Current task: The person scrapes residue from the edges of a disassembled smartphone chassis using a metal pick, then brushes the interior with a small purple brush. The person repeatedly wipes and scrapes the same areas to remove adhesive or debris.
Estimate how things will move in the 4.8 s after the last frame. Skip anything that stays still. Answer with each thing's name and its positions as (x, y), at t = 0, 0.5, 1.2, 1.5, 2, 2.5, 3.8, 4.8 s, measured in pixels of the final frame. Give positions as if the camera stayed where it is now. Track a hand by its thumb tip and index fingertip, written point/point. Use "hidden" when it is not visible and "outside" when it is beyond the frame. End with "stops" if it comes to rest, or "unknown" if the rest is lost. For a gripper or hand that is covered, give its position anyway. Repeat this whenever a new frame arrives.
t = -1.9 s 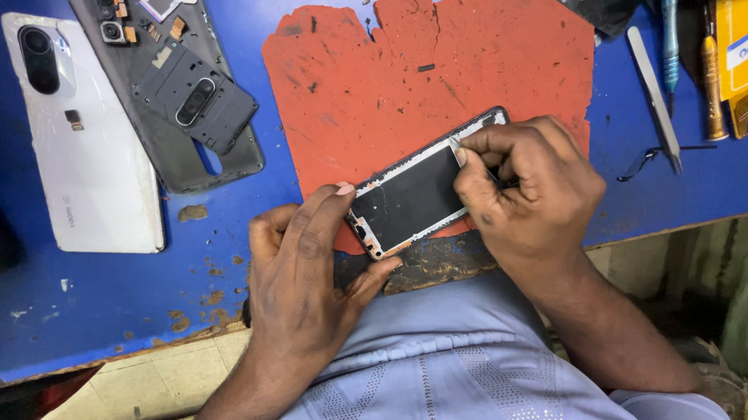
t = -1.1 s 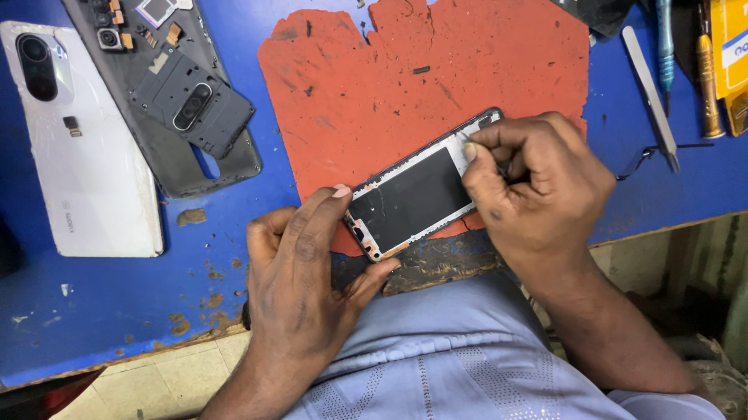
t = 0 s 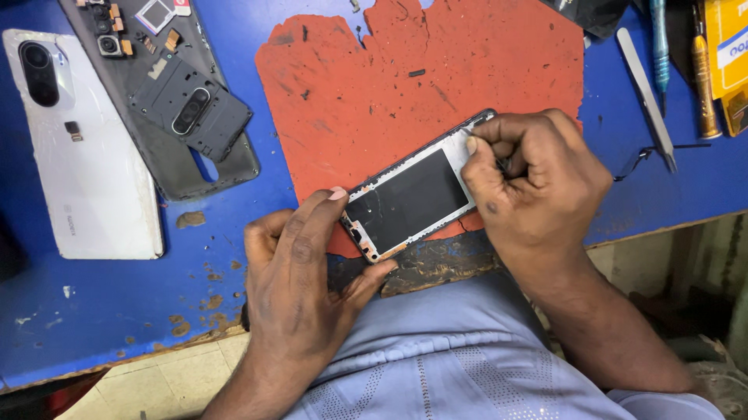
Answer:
thin metal scraper blade: (467, 133) (457, 138) (486, 123) (471, 136) (490, 121) (503, 119) (400, 199) (370, 182)
left hand: (391, 270)/(332, 194) (391, 270)/(332, 195) (392, 271)/(334, 196) (394, 271)/(336, 196) (391, 271)/(336, 196) (392, 272)/(337, 197) (388, 267)/(332, 186) (385, 261)/(317, 179)
right hand: (470, 138)/(487, 144) (463, 145)/(477, 144) (488, 131)/(505, 141) (477, 140)/(492, 145) (491, 129)/(508, 138) (501, 122)/(521, 140) (421, 211)/(425, 199) (377, 192)/(385, 187)

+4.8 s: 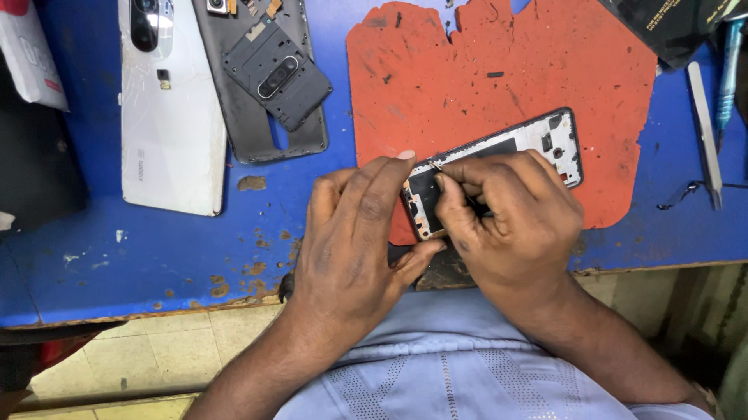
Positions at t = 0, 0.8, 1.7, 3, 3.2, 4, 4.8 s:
black and silver phone chassis: (491, 173) (493, 172) (496, 171) (487, 195) (531, 176) (520, 209) (525, 181)
thin metal scraper blade: (439, 169) (477, 158) (475, 153) hidden hidden (545, 137) (450, 155)
left hand: (440, 248)/(405, 155) (442, 249)/(408, 155) (441, 249)/(415, 155) (477, 278)/(448, 238) (514, 306)/(516, 282) (459, 256)/(471, 158) (442, 236)/(421, 141)
right hand: (443, 181)/(456, 175) (476, 162)/(490, 161) (480, 165)/(496, 167) (555, 233)/(542, 227) (562, 197)/(552, 191) (556, 149)/(560, 128) (457, 160)/(466, 151)

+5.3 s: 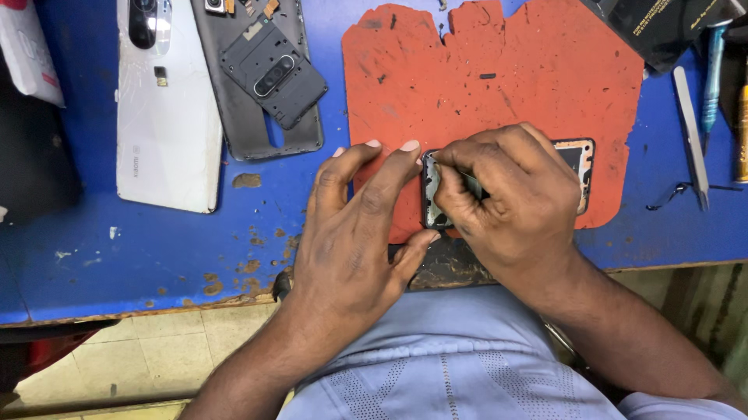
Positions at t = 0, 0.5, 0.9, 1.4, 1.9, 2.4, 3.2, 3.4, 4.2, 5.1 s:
black and silver phone chassis: (507, 183) (506, 183) (506, 184) (504, 186) (503, 187) (503, 186) (500, 185) (499, 186) (508, 192) (532, 152)
thin metal scraper blade: (435, 161) (428, 169) (428, 169) (427, 171) (425, 183) (427, 202) hidden hidden (487, 210) (553, 96)
left hand: (431, 239)/(410, 144) (428, 238)/(402, 141) (429, 237)/(402, 139) (427, 239)/(399, 141) (425, 240)/(399, 136) (421, 240)/(402, 142) (421, 239)/(409, 146) (423, 236)/(409, 146) (429, 240)/(423, 143) (489, 257)/(489, 192)
right hand: (441, 164)/(448, 158) (438, 174)/(442, 162) (438, 173)/(444, 161) (437, 172)/(444, 163) (441, 180)/(439, 174) (435, 204)/(439, 191) (430, 224)/(436, 205) (432, 230)/(434, 215) (498, 200)/(507, 191) (560, 105)/(571, 88)

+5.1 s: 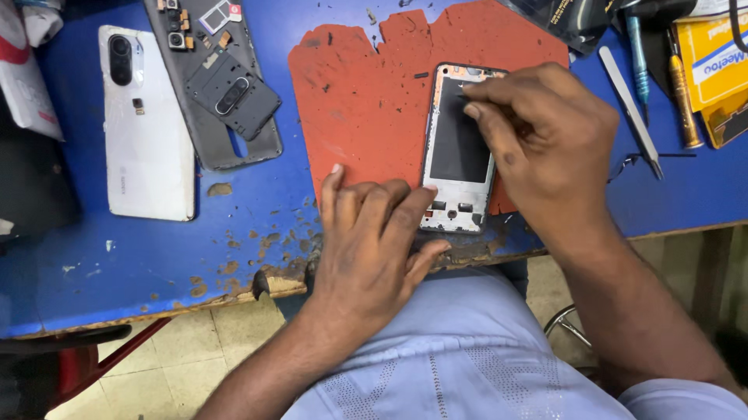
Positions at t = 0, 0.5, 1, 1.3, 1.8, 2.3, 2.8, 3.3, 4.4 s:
thin metal scraper blade: (463, 96) (444, 72) (436, 112) (437, 110) (430, 158) (428, 179) (422, 194) (418, 214) (505, 165)
left hand: (442, 250)/(427, 189) (433, 239)/(431, 185) (431, 237)/(429, 186) (434, 241)/(430, 186) (432, 239)/(419, 193) (429, 237)/(407, 163) (423, 242)/(405, 158) (418, 241)/(406, 156) (418, 234)/(415, 184)
right hand: (471, 103)/(475, 87) (459, 77)/(459, 73) (446, 119)/(453, 113) (449, 115)/(455, 109) (441, 162)/(442, 151) (438, 189)/(439, 174) (438, 198)/(437, 186) (433, 219)/(433, 209) (506, 164)/(517, 152)

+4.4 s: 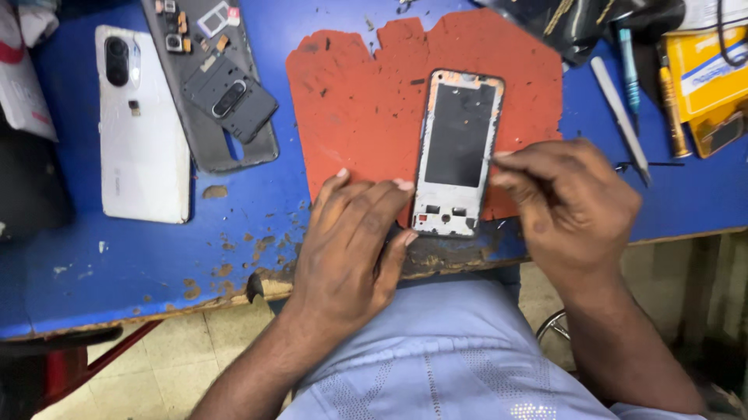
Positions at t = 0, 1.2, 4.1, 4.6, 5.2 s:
black and silver phone chassis: (458, 153) (411, 162) (415, 195) (415, 195) (412, 207)
thin metal scraper blade: (494, 167) (517, 172) (512, 177) (506, 186) (506, 186)
small purple brush: hidden hidden hidden (408, 371) (446, 193)
left hand: (408, 236)/(404, 186) (398, 225)/(403, 148) outside (397, 323)/(402, 318) (375, 268)/(331, 172)
right hand: (495, 167)/(506, 154) (537, 186)/(532, 172) (514, 187)/(517, 193) (436, 349)/(431, 296) (472, 203)/(467, 184)

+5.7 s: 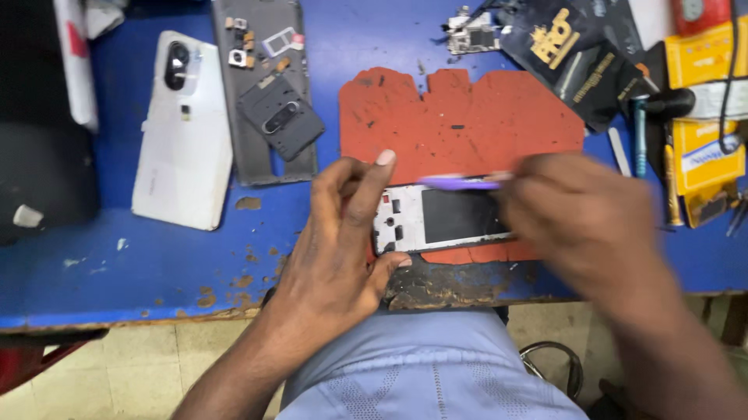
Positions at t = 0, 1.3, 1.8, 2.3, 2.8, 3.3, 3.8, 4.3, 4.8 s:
small purple brush: (479, 183) (587, 188) (542, 248) (564, 250) (451, 240) (420, 250) (406, 249) (409, 237) (410, 228)
left hand: (404, 261)/(385, 156) (401, 262)/(384, 157) (403, 257)/(389, 157) (403, 256)/(388, 157) (394, 258)/(394, 152) (361, 272)/(388, 155) (369, 267)/(391, 161) (393, 261)/(379, 162) (393, 261)/(376, 162)
right hand: (502, 198)/(512, 192) (602, 202)/(615, 191) (559, 260)/(568, 248) (582, 268)/(591, 251) (497, 271)/(505, 256) (459, 276)/(466, 266) (444, 277)/(448, 266) (425, 253)/(435, 237) (421, 252)/(426, 234)

